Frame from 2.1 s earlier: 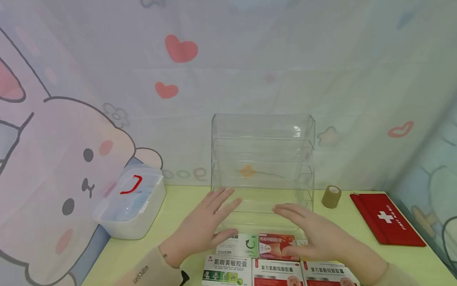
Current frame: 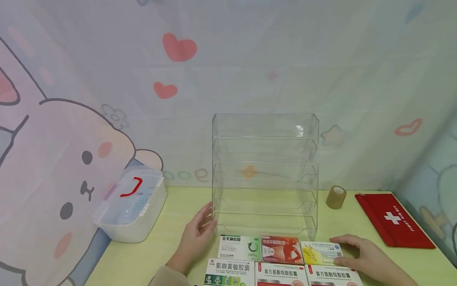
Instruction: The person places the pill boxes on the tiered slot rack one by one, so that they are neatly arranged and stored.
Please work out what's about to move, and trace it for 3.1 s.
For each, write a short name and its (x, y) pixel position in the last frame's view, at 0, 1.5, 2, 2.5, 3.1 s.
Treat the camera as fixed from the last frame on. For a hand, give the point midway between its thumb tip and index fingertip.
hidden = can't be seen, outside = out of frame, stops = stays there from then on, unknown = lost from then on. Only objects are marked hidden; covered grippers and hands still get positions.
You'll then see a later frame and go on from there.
yellow and white pill box: (323, 253) (318, 226) (296, 189) (275, 163) (264, 132)
right hand: (322, 243) (323, 215) (305, 185) (285, 161) (273, 133)

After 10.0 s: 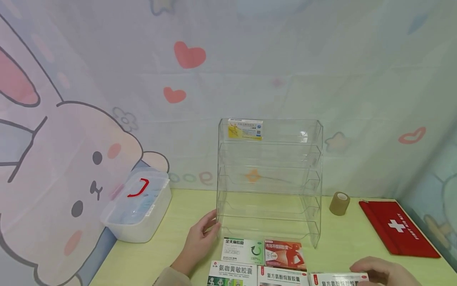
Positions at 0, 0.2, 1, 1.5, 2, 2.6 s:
white pill box with red stripe: (340, 281) (340, 280) (319, 218) (309, 185) (307, 153) (301, 121)
right hand: (344, 268) (344, 262) (328, 209) (320, 181) (319, 152) (312, 124)

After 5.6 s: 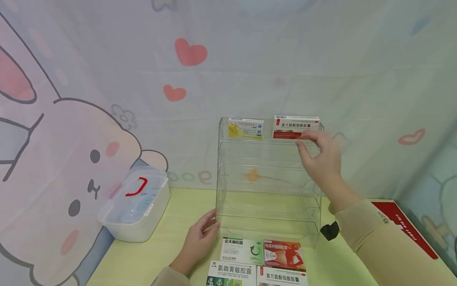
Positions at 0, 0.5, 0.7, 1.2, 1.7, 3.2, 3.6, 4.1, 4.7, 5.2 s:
red pill box: (283, 255) (283, 255) (283, 255) (283, 255) (283, 255) (283, 256) (284, 256) (284, 257) (284, 254) (287, 231)
right hand: (293, 141) (280, 188) (278, 203) (278, 230) (283, 239) (284, 250) (284, 251) (285, 249) (290, 241) (295, 221)

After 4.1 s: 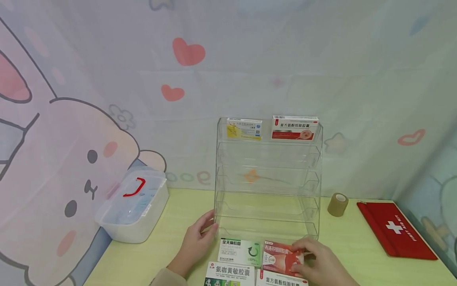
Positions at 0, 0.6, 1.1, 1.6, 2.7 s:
red pill box: (283, 258) (283, 255) (286, 232) (286, 191) (264, 146)
right hand: (284, 251) (289, 242) (293, 222) (295, 188) (271, 145)

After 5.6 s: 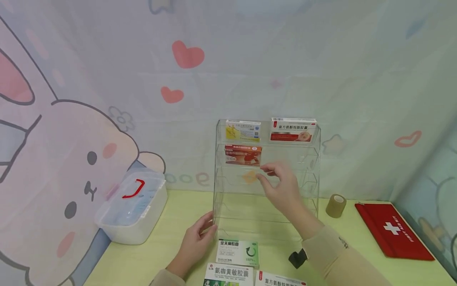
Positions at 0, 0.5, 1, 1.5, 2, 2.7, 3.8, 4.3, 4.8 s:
white pill box with red stripe: (281, 282) (281, 282) (281, 282) (281, 282) (281, 282) (281, 283) (287, 277) (288, 277) (290, 271)
right hand: (256, 171) (264, 199) (261, 226) (264, 247) (278, 261) (285, 273) (290, 263) (293, 261) (297, 250)

